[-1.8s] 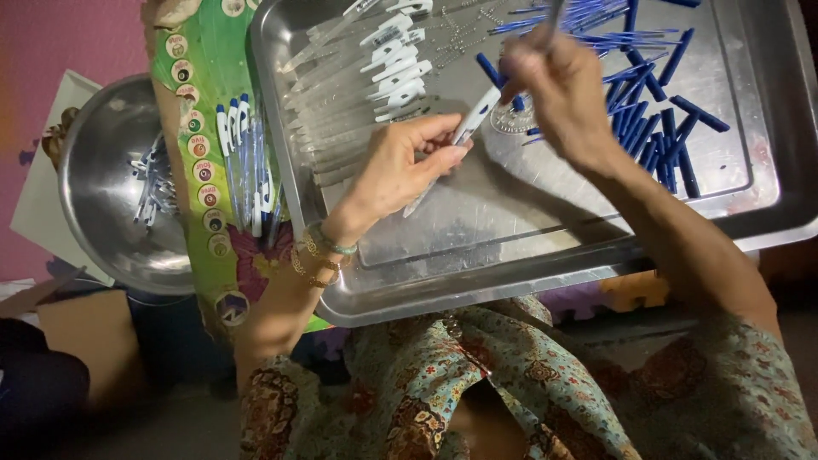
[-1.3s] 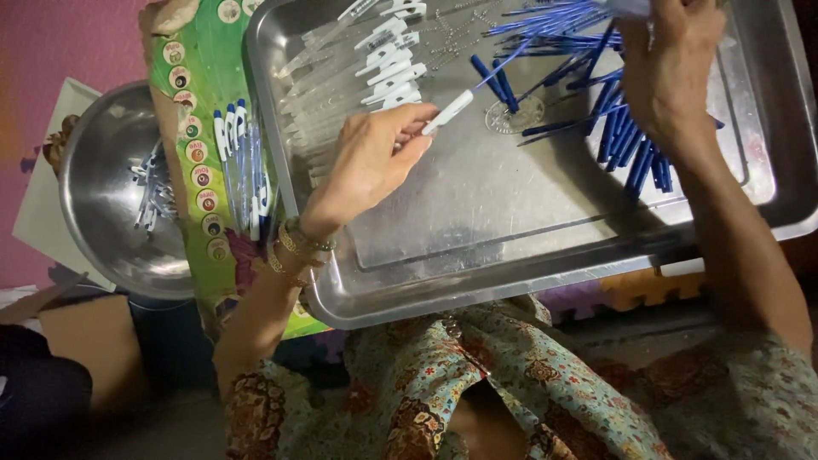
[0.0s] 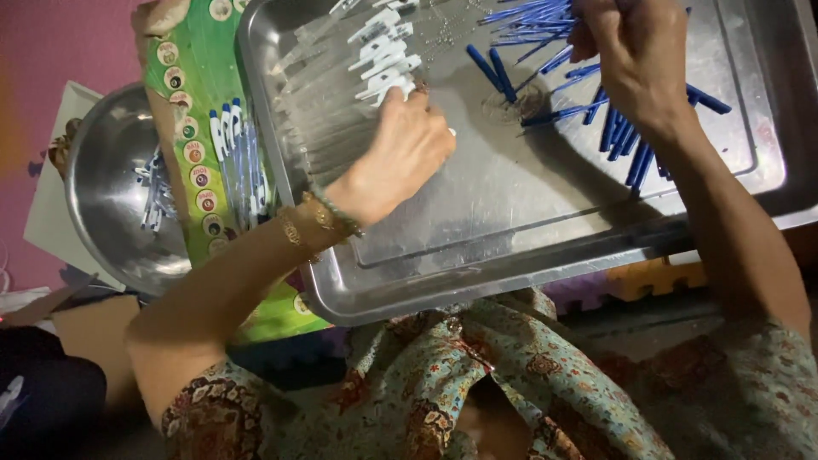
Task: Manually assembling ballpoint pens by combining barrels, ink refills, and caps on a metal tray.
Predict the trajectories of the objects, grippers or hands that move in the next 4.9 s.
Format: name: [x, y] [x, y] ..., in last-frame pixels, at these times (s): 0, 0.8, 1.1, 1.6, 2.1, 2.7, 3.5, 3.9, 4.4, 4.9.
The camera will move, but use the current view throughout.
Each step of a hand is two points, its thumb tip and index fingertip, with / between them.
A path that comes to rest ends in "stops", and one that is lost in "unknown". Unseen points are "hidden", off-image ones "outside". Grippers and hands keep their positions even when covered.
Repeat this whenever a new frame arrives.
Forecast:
blue and white ballpoint pen: hidden hidden hidden hidden hidden hidden hidden outside [536, 51] [516, 80]
clear pen barrel with white clip: [390, 148] [376, 158] stops
clear pen barrel with white clip: hidden hidden hidden hidden hidden hidden hidden [250, 159] [307, 136] [394, 127]
left hand: [423, 144]/[435, 139] [446, 131]/[446, 139] [352, 99]/[367, 73] [386, 123]/[397, 96] [423, 209]/[450, 142] [368, 93]/[386, 77] [253, 169]/[233, 153] [258, 174]/[243, 146] [316, 155]/[320, 137] [394, 152]/[400, 112]
right hand: outside/[573, 12] outside/[581, 8] outside/[588, 2] outside outside outside outside outside/[612, 44] [540, 61]/[521, 78] [430, 122]/[439, 96]

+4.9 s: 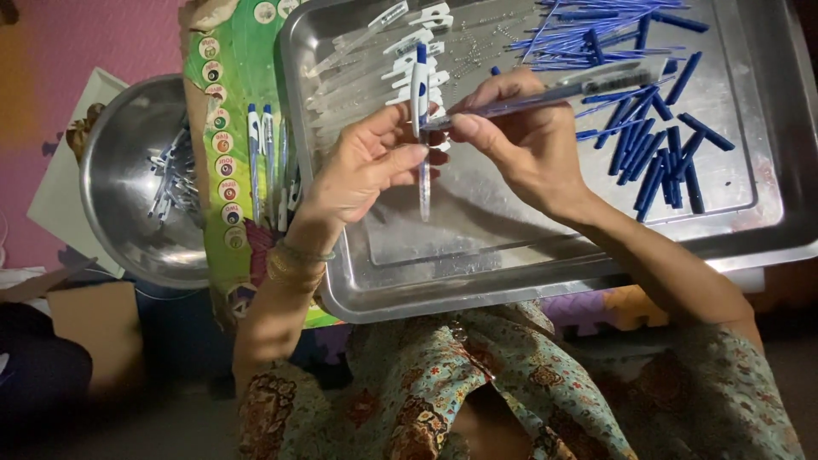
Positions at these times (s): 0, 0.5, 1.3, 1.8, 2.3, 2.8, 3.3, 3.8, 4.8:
blue and white ballpoint pen: [550, 97] [556, 99] [557, 59] [576, 47] [569, 42] [620, 41] [647, 37] [628, 60] [541, 94]
clear pen barrel with white clip: [422, 132] [429, 136] [450, 159] [442, 165] [426, 113] [356, 80] [357, 83] hidden hidden
clear pen barrel with white clip: [254, 164] [254, 164] [254, 164] [254, 164] [254, 164] [254, 164] [254, 164] [252, 161] [416, 155]
thin blue ink refill: hidden hidden hidden [497, 114] [516, 90] [532, 69] hidden hidden hidden
dark blue pen plunger: hidden hidden hidden [523, 99] [540, 83] stops
left hand: [419, 155]/[429, 117] [429, 157]/[438, 116] [451, 172]/[468, 151] [437, 180]/[456, 158] [445, 109]/[448, 104] [399, 70]/[384, 97] [353, 73]/[373, 61] [258, 148]/[240, 118] [413, 156]/[430, 104]
right hand: [462, 129]/[474, 106] [465, 125]/[482, 106] [499, 99]/[476, 72] [523, 66]/[530, 66] [550, 82]/[523, 64] [588, 73]/[583, 73] [651, 53]/[660, 40] [625, 79]/[630, 78] [455, 134]/[462, 113]

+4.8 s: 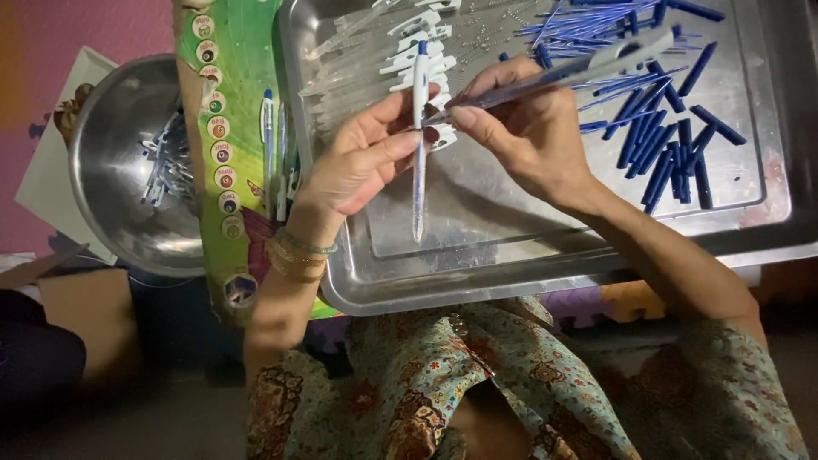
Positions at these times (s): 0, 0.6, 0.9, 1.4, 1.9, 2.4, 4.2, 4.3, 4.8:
blue and white ballpoint pen: [550, 79] [572, 84] [567, 86] [484, 206] [554, 39] [556, 39] hidden hidden [492, 34]
clear pen barrel with white clip: [419, 141] [427, 134] [431, 134] [432, 130] [478, 139] [500, 139] [562, 69] [540, 78] [387, 38]
left hand: [414, 144]/[432, 90] [426, 148]/[442, 109] [431, 150]/[442, 107] [436, 135]/[434, 102] [462, 157]/[479, 123] [477, 146]/[495, 115] [431, 49]/[444, 52] [427, 62]/[447, 57] [370, 60]/[383, 30]
right hand: [459, 121]/[466, 99] [470, 110]/[489, 97] [462, 114]/[480, 104] [441, 157]/[447, 149] [510, 77]/[503, 80] [529, 68]/[524, 80] unknown

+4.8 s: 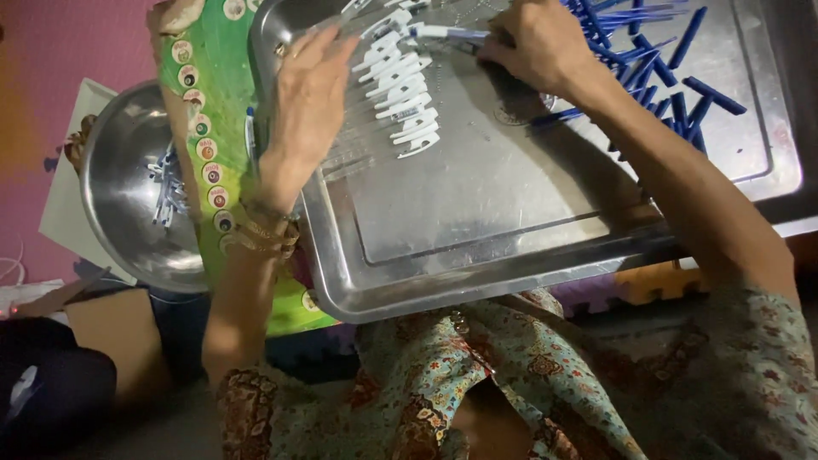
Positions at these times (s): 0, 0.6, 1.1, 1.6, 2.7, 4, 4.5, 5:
blue and white ballpoint pen: [470, 36] [591, 3] [644, 1] [625, 40] [543, 89] [572, 13] hidden hidden
clear pen barrel with white clip: [252, 147] [252, 147] [260, 166] [260, 139] [402, 121] [426, 164] [400, 97] [342, 87]
left hand: [352, 75]/[362, 45] [436, 86]/[434, 56] [267, 172]/[247, 146] [282, 150]/[287, 126] [418, 139]/[418, 100] [431, 168]/[448, 135] [429, 78]/[423, 75] [367, 78]/[381, 68]
right hand: [484, 47]/[500, 42] [600, 12]/[603, 16] [627, 10]/[640, 21] [627, 24]/[583, 54] [438, 115]/[459, 103] [561, 1]/[546, 18] outside outside

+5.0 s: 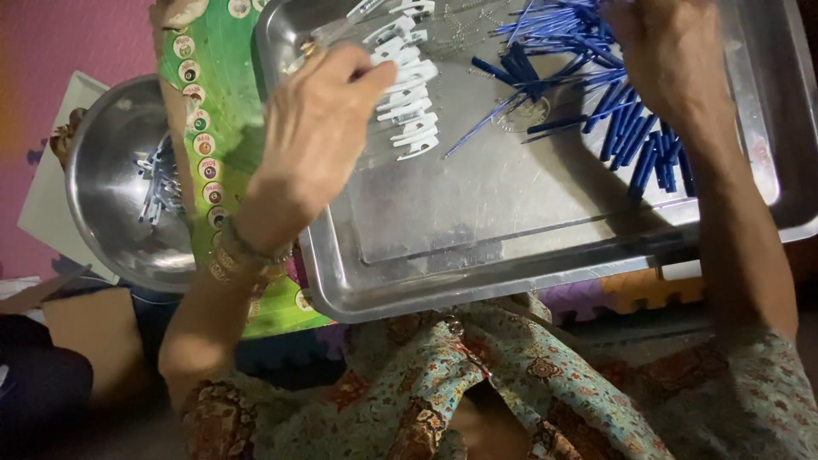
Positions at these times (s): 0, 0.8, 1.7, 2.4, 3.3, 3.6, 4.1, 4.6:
blue and white ballpoint pen: hidden [491, 130] outside [455, 104] [575, 64] [561, 85] [544, 149] [519, 49]
clear pen barrel with white clip: [345, 83] [320, 97] stops
clear pen barrel with white clip: hidden [275, 181] [277, 179] [375, 174] [430, 138] [429, 142] [429, 136] [428, 164]
left hand: [370, 75]/[384, 66] [454, 152]/[454, 138] [275, 170]/[260, 150] [391, 163]/[376, 159] [432, 158]/[431, 100] [431, 158]/[434, 109] [434, 154]/[432, 111] [435, 173]/[451, 132]
right hand: outside/[612, 5] [520, 120]/[510, 110] [631, 12]/[612, 33] [432, 121]/[402, 135] [482, 103]/[478, 97] [457, 126]/[472, 109] [439, 145]/[451, 136] [468, 100]/[454, 94]

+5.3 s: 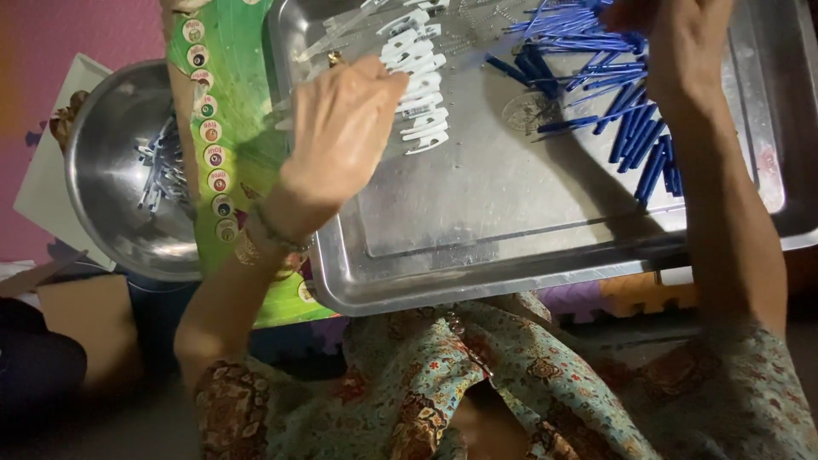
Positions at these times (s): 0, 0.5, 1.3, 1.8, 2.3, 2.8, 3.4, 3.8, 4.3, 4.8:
blue and white ballpoint pen: hidden hidden hidden [622, 15] [627, 21] [371, 144] [594, 66] [567, 95] [546, 144] [569, 46]
clear pen barrel with white clip: [351, 100] [360, 114] hidden hidden hidden hidden hidden hidden hidden hidden
blue and white ballpoint pen: hidden hidden [285, 181] [288, 180] [234, 173] [305, 109] [421, 124] [429, 133] [427, 140] [436, 153]
left hand: [381, 82]/[392, 75] [372, 112]/[384, 98] [270, 176]/[252, 152] [291, 190]/[277, 163] [234, 172]/[224, 166] [346, 126]/[333, 95] [423, 144]/[426, 91] [429, 156]/[432, 109] [437, 158]/[433, 120] [440, 164]/[453, 136]
right hand: outside outside [625, 13]/[615, 16] [589, 46]/[584, 47] [588, 47]/[579, 52] [398, 159]/[390, 140] [493, 99]/[490, 105] [456, 132]/[473, 110] [442, 143]/[455, 136] [486, 80]/[468, 62]

